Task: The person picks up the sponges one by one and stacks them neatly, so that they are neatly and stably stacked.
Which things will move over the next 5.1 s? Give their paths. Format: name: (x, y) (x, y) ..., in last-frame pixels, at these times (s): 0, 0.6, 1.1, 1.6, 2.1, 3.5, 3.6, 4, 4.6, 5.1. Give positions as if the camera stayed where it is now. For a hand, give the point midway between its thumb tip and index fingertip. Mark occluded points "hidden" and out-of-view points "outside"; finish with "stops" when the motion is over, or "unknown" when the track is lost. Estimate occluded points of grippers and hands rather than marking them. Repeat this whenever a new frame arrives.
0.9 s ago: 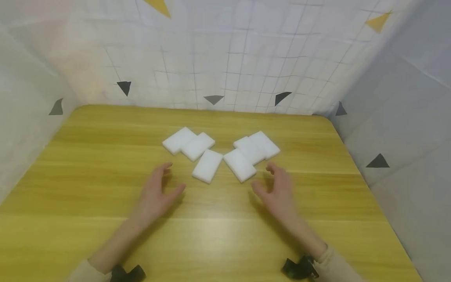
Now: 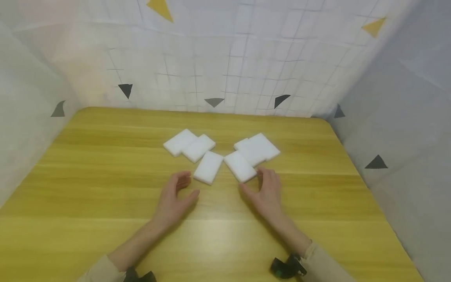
white rectangular sponge: (240, 167) (240, 167) (241, 167) (242, 168) (243, 167) (229, 185) (228, 186) (223, 192) (221, 196) (221, 197)
left hand: (199, 183) (199, 185) (201, 186) (204, 190) (209, 194) (210, 193) (210, 194) stops
right hand: (253, 179) (252, 179) (253, 179) (256, 178) (258, 176) (248, 188) (248, 189) (243, 193) (240, 197) (239, 198)

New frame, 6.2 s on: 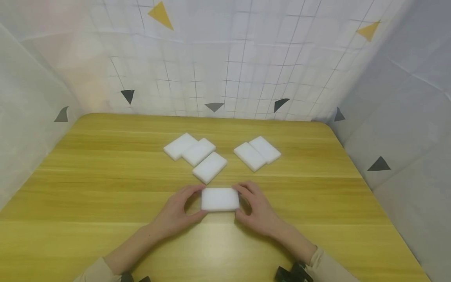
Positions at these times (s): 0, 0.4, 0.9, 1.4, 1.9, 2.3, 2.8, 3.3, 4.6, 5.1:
right hand: (239, 199) (239, 198) (242, 195) (257, 179) (269, 170) (275, 164) (274, 157) (276, 156) stops

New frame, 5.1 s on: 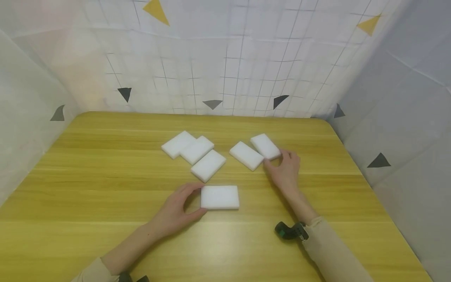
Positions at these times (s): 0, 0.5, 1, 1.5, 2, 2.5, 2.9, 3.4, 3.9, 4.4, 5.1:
white rectangular sponge: (266, 146) (267, 146) (268, 145) (263, 147) (255, 155) (248, 165) (240, 171) (232, 179) (227, 188) (225, 192) (221, 196)
right hand: (277, 156) (278, 156) (278, 155) (275, 159) (268, 168) (262, 176) (257, 182) (252, 186) (246, 192) (244, 195) (242, 199)

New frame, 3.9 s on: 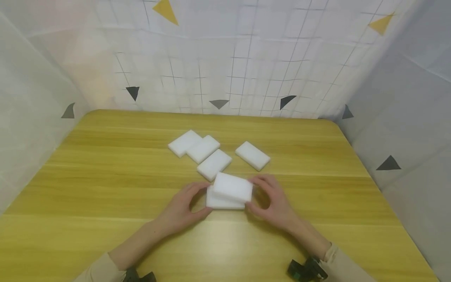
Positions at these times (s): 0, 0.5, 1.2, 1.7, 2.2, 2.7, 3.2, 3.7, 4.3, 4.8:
white rectangular sponge: (233, 188) (231, 192) (227, 195) stops

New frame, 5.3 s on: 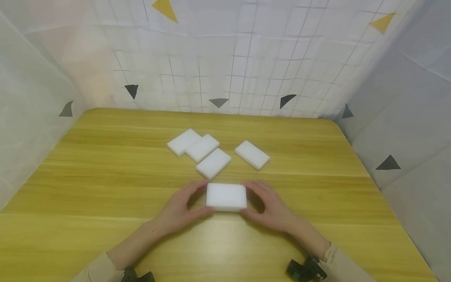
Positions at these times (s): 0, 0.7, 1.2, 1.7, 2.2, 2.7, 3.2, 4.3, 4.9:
right hand: (246, 198) (253, 189) (268, 171) (277, 160) (273, 162) (269, 166) (271, 165) (275, 160) (271, 162)

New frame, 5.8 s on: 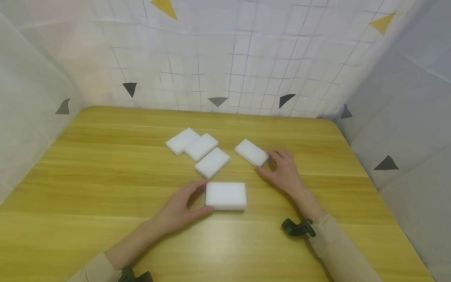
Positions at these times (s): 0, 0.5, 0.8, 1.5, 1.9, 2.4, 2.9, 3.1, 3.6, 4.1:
white rectangular sponge: (252, 153) (252, 153) (252, 153) (253, 151) (254, 151) (261, 147) (262, 153) (261, 156) (257, 163) (253, 164)
right hand: (266, 161) (265, 161) (265, 161) (266, 159) (267, 159) (274, 157) (275, 165) (275, 167) (271, 173) (269, 175)

